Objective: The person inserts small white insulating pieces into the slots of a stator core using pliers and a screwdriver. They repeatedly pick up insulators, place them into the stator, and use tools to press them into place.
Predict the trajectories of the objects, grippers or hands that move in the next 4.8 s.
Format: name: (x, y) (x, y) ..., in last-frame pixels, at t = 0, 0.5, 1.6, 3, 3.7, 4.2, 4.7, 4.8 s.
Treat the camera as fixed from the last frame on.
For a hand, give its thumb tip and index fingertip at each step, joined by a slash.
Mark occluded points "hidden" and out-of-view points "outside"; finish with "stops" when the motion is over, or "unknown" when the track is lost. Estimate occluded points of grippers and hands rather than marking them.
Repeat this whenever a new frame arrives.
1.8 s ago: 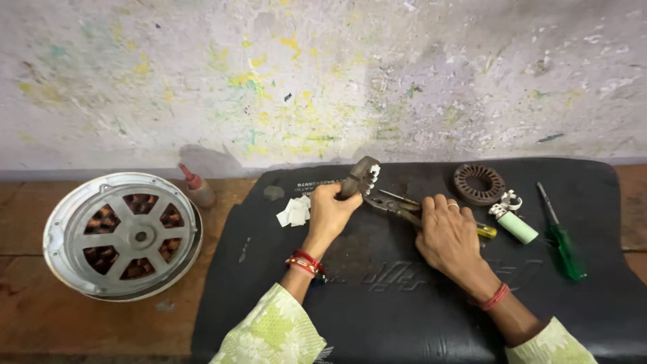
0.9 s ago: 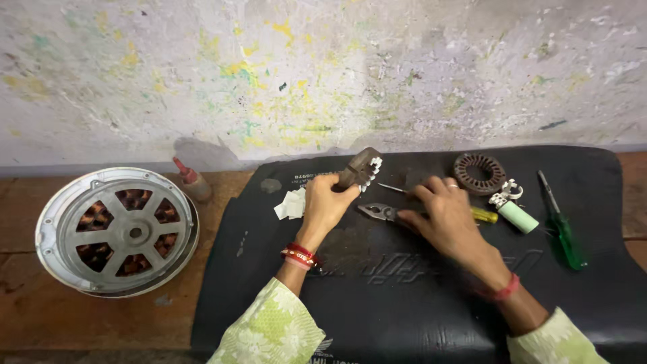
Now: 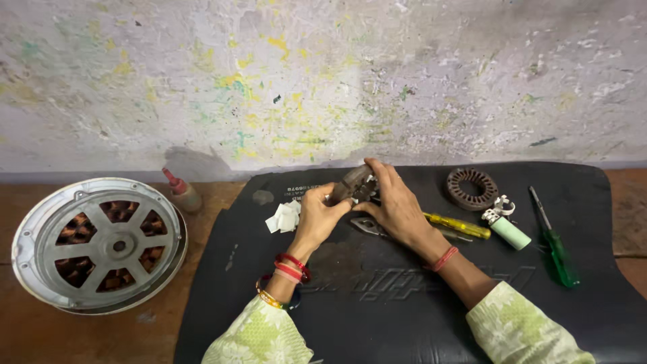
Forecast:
stator core with white slot insulators: (355, 185) (353, 184) (358, 183) (361, 188) (363, 175) stops
small white insulating paper piece: hidden hidden hidden (332, 183) (367, 200) (378, 200) (366, 193) (366, 195)
left hand: (350, 201)/(351, 199) (349, 200)/(353, 197) (348, 199)/(353, 194) (339, 188)/(330, 169) (369, 203)/(362, 183) (377, 204)/(377, 202) (359, 191)/(363, 209) (357, 191)/(360, 211)
right hand: (357, 208)/(369, 158) (357, 203)/(368, 153) (359, 195)/(372, 159) (369, 192)/(381, 164) (368, 199)/(372, 189) (385, 185)/(384, 192) (382, 184)/(378, 188) (375, 197)/(373, 184)

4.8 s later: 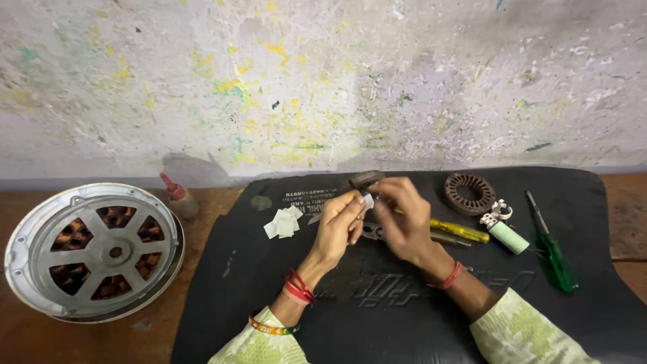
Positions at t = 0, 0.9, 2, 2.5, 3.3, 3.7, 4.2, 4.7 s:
left hand: (359, 197)/(361, 217) (361, 200)/(363, 192) (357, 202)/(359, 201) (355, 198)/(356, 203) (358, 197)/(361, 192) (354, 194)/(356, 191) (356, 198)/(354, 186) (346, 192)/(350, 184)
right hand: (377, 203)/(375, 190) (374, 196)/(375, 192) (373, 197)/(367, 198) (374, 189)/(366, 208) (371, 196)/(365, 195) (372, 197)/(366, 188) (370, 201)/(366, 186) (371, 198)/(368, 182)

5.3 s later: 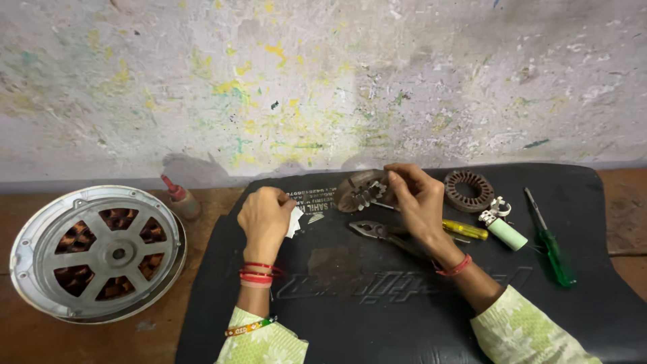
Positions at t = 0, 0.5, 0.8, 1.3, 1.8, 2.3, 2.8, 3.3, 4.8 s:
metal pliers: (391, 236) (391, 236) (396, 235) (391, 241) (401, 225) (399, 226) (395, 221) (391, 228) (398, 232)
left hand: (290, 201)/(287, 199) (351, 209)/(340, 181) (352, 209)/(340, 190) (349, 208)/(337, 185) (351, 208)/(342, 190) (354, 205)/(347, 199) (354, 205)/(346, 201) (355, 203)/(348, 198) (356, 208)/(347, 208)
right hand: (392, 176)/(387, 170) (402, 262)/(402, 208) (417, 270)/(402, 220) (419, 266)/(412, 224) (429, 239)/(433, 230) (438, 246)/(431, 216) (430, 236)/(432, 221) (421, 242)/(421, 227) (404, 251)/(425, 228)

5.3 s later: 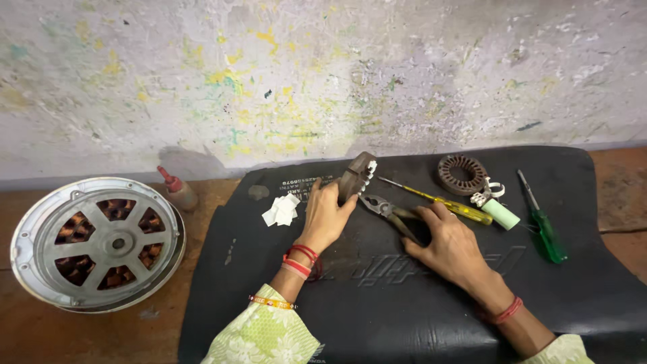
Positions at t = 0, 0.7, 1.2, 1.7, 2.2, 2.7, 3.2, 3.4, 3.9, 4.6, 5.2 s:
left hand: (356, 195)/(347, 190) (354, 195)/(347, 190) (354, 196)/(348, 190) (353, 198)/(345, 190) (354, 198)/(347, 179) (355, 197)/(349, 191) (354, 198)/(349, 186) (356, 199)/(351, 188) (354, 198)/(351, 191) (358, 199)/(352, 178) (325, 176)/(322, 171)
right hand: (408, 243)/(420, 209) (410, 244)/(419, 210) (410, 242)/(417, 207) (415, 254)/(414, 220) (373, 198)/(380, 151) (357, 186)/(366, 159) (356, 189)/(363, 155) (358, 188)/(364, 156) (358, 185)/(365, 157) (362, 182)/(365, 157) (381, 178)/(380, 150)

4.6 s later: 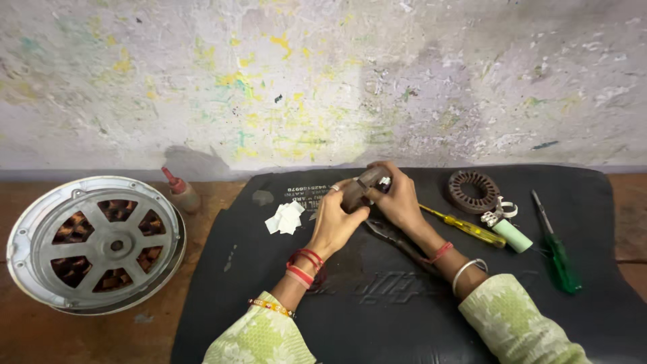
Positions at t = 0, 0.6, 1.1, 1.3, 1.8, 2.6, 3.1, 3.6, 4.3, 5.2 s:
stator core with white slot insulators: (367, 186) (367, 187) (376, 169) stops
small white insulating paper piece: hidden (329, 176) (367, 193) (373, 191) (375, 193) (365, 190) stops
left hand: (362, 207)/(357, 185) (331, 181)/(328, 177) (369, 196)/(361, 193) (369, 195)/(364, 190) (370, 189)/(359, 183) (358, 184)/(367, 195) (363, 186)/(363, 180) (356, 185)/(357, 182) (356, 187)/(357, 184) (360, 190)/(365, 179)
right hand: (368, 190)/(372, 165) (387, 187)/(388, 159) (370, 191)/(373, 184) (379, 184)/(381, 184) (385, 184)/(382, 187) (376, 191)/(373, 183) (377, 183)/(373, 179) (371, 184)/(362, 180) (369, 184)/(365, 182) (378, 181)/(372, 180)

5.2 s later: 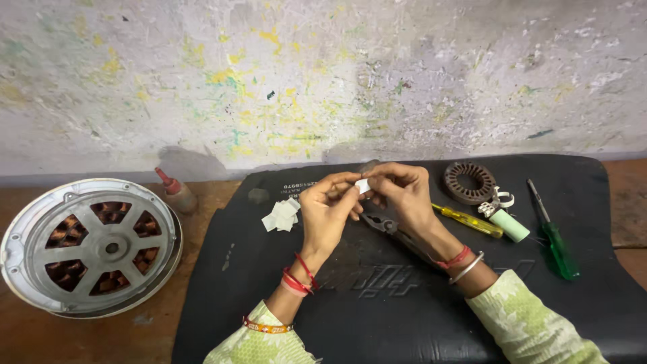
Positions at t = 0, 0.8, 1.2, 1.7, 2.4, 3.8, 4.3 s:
stator core with white slot insulators: (370, 168) (370, 168) (370, 168) (370, 168) (370, 168) (370, 168) (360, 186)
small white insulating paper piece: (362, 185) (357, 188) (359, 183) (359, 182) (363, 181) (293, 204) hidden
left hand: (355, 189)/(360, 178) (353, 196)/(360, 190) (355, 192)/(359, 184) (359, 186)/(357, 177) (354, 183)/(356, 178) (283, 197)/(284, 196) (349, 211)/(337, 180)
right hand: (373, 179)/(367, 178) (366, 181)/(355, 188) (366, 181)/(360, 187) (368, 179)/(362, 180) (373, 173)/(361, 179) (390, 162)/(385, 155) (391, 180)/(384, 159)

